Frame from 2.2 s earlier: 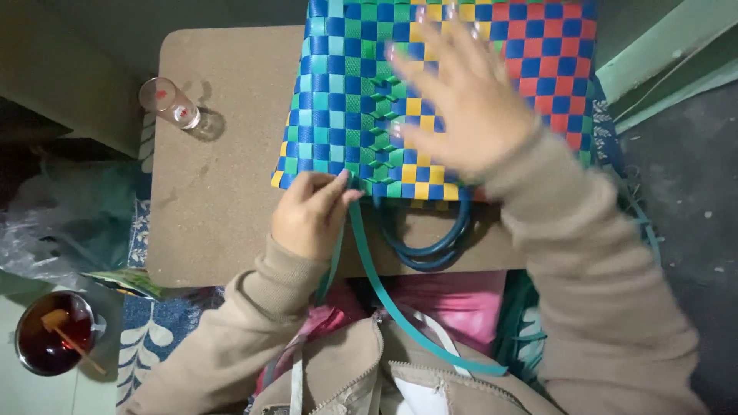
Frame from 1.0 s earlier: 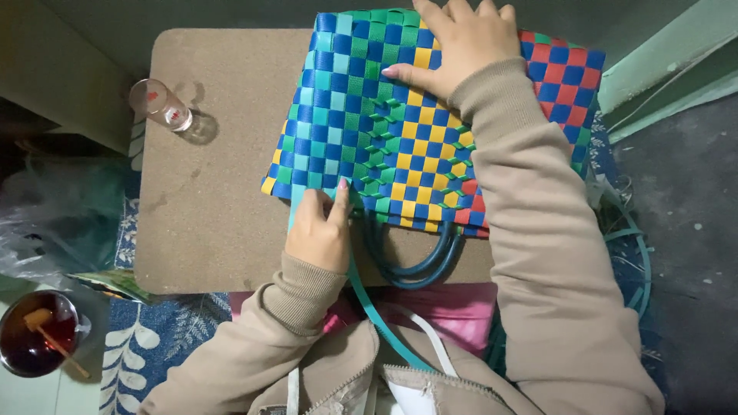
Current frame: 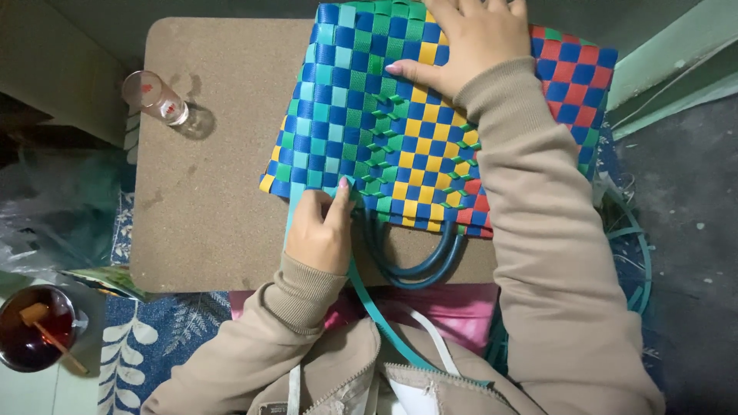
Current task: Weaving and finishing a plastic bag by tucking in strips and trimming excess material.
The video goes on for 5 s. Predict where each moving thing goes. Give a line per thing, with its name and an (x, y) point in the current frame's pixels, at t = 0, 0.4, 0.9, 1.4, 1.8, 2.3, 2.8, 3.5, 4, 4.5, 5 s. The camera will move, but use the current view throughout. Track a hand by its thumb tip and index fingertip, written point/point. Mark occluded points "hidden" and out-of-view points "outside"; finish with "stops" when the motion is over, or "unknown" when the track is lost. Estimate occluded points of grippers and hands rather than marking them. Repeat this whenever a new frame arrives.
multicolored woven plastic bag: (438, 116) (439, 117) (439, 116) (439, 115) (439, 115) (437, 108) (437, 176) (438, 178) (441, 174) (435, 175) (441, 174)
left hand: (340, 202)/(341, 178) (342, 193)/(332, 173) (345, 196)/(337, 179) (336, 190)/(332, 173) (340, 196)/(336, 177) (326, 212)/(341, 217) (310, 212)/(314, 246) (318, 190)/(311, 206) (310, 212)/(314, 228) (311, 228)/(329, 225) (322, 212)/(322, 238)
right hand: (393, 64)/outside (393, 64)/outside (392, 63)/outside (392, 65)/outside (386, 68)/outside (370, 68)/outside (403, 100)/(479, 47) (361, 196)/(299, 106) (357, 180)/(343, 178) (348, 181)/(343, 175) (348, 191)/(333, 144)

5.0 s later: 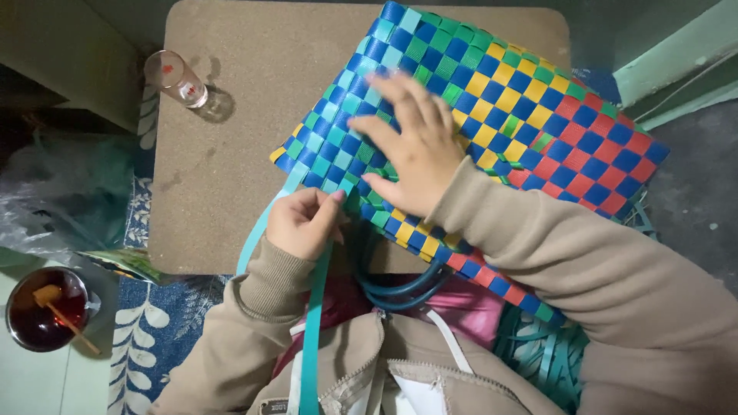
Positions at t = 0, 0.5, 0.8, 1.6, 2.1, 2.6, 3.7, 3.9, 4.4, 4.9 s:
left hand: (341, 193)/(340, 219) (345, 182)/(331, 207) (345, 177)/(335, 203) (344, 179)/(329, 209) (343, 181)/(328, 208) (343, 183)/(336, 202) (345, 184)/(338, 201) (344, 185)/(338, 200) (341, 179)/(339, 199) (340, 177)/(337, 199)
right hand: (368, 173)/(356, 123) (394, 128)/(421, 1) (395, 129)/(419, 5) (352, 185)/(351, 106) (353, 171)/(345, 122) (364, 165)/(346, 134) (371, 174)/(352, 141) stops

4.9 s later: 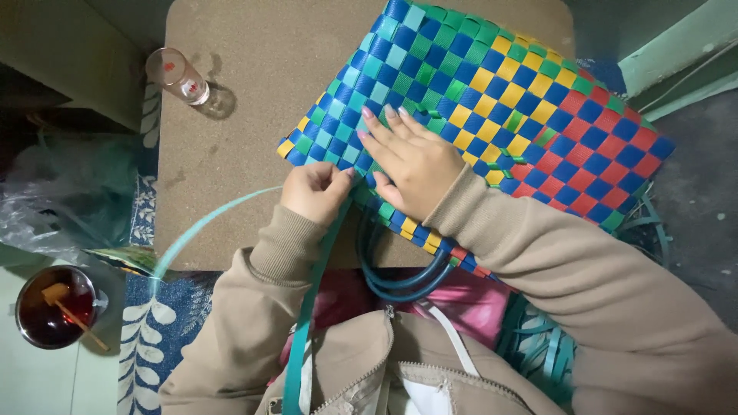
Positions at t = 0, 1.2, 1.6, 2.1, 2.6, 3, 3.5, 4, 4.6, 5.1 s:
multicolored woven plastic bag: (470, 148) (483, 96) (487, 99) (488, 102) (487, 112) (483, 108) (481, 102) (475, 97) (468, 96) (467, 93)
left hand: (346, 170)/(343, 192) (382, 238)/(405, 215) (398, 161)/(412, 144) (406, 175)/(400, 149) (371, 160)/(401, 92) (380, 182)/(386, 156) (389, 184)/(381, 165) (384, 186)/(377, 160) (386, 206)/(389, 201) (378, 200)/(385, 207)
right hand: (377, 168)/(356, 131) (403, 232)/(395, 205) (406, 228)/(396, 223) (407, 238)/(404, 231) (417, 233)/(408, 227) (410, 236)/(397, 232) (406, 256)/(392, 235) (402, 209)/(409, 202) (403, 172)/(392, 157) (396, 158)/(399, 143)

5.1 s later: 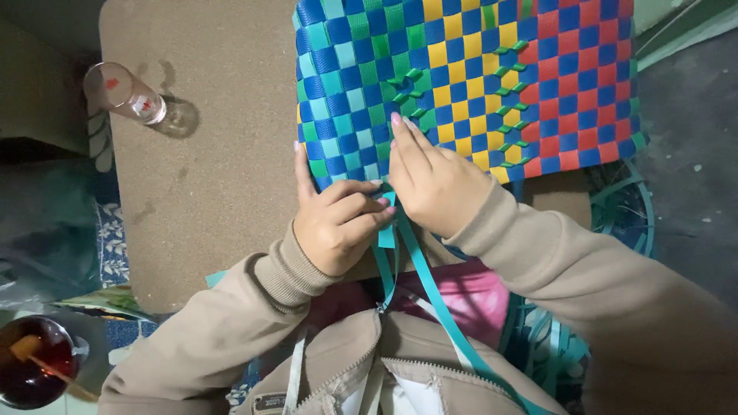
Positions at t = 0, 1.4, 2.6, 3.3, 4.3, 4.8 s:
multicolored woven plastic bag: (464, 83) (462, 84) (481, 93) stops
gold-handled scissors: hidden hidden outside (483, 202) (485, 231) (467, 237)
left hand: (381, 210)/(388, 216) (389, 184)/(397, 165) (398, 197)/(408, 193) (384, 195)/(398, 193) (392, 207)/(396, 208) (394, 219)/(398, 222)
right hand: (392, 161)/(394, 145) (599, 145)/(599, 143) (716, 199)/(703, 204) (475, 292)/(511, 230) (508, 342)/(524, 252) (472, 342)/(510, 267)

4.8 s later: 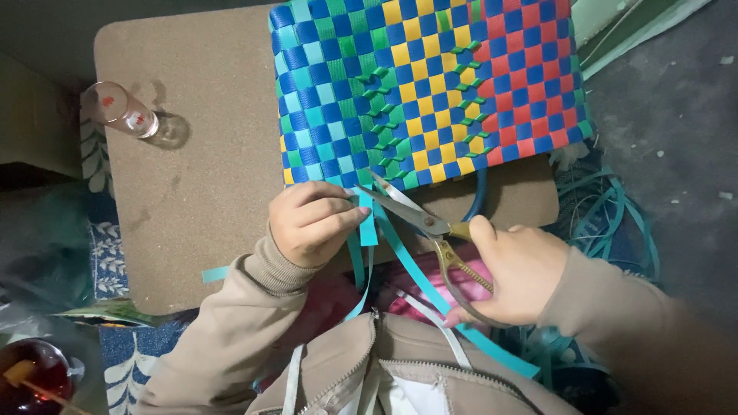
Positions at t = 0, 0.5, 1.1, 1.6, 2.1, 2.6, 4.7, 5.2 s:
gold-handled scissors: (434, 226) (427, 223) (412, 223) (411, 223) (437, 234) (641, 183) hidden hidden
left hand: (358, 209)/(363, 212) (361, 209)/(364, 212) (364, 213)/(356, 219) (364, 215)/(355, 218) (354, 211)/(355, 216) (358, 218)/(357, 220) (358, 175)/(351, 205) (352, 164)/(342, 197)
right hand: (442, 323)/(476, 252) (434, 312)/(468, 250) (421, 283)/(456, 242) (415, 275)/(455, 243) (446, 297)/(486, 264) (615, 197)/(635, 202) unknown

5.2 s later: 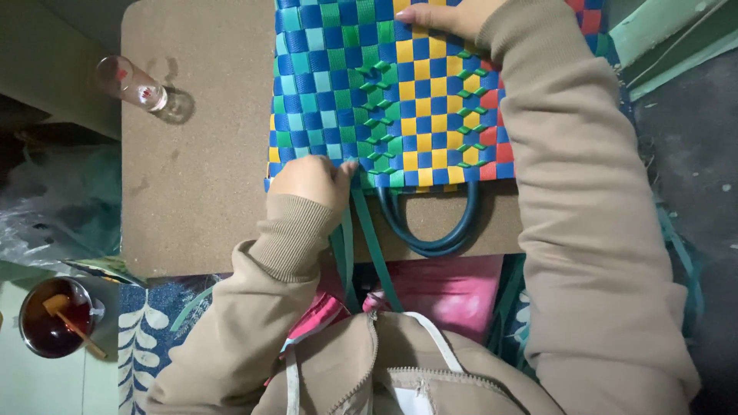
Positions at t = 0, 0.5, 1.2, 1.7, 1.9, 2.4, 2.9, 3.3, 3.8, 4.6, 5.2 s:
multicolored woven plastic bag: (436, 86) (438, 86) (449, 98) (442, 89) (432, 90) (401, 90) (424, 99) (416, 99) (418, 99) (416, 96) (419, 92)
left hand: (349, 162)/(336, 193) (354, 164)/(342, 188) (319, 195)/(259, 169) (302, 162)/(307, 167) (267, 150)/(276, 152) (260, 162)/(273, 175) (299, 172)/(278, 142) (317, 193)/(312, 181) (319, 211)/(310, 185) (287, 175)/(299, 167) (288, 180)/(301, 171)

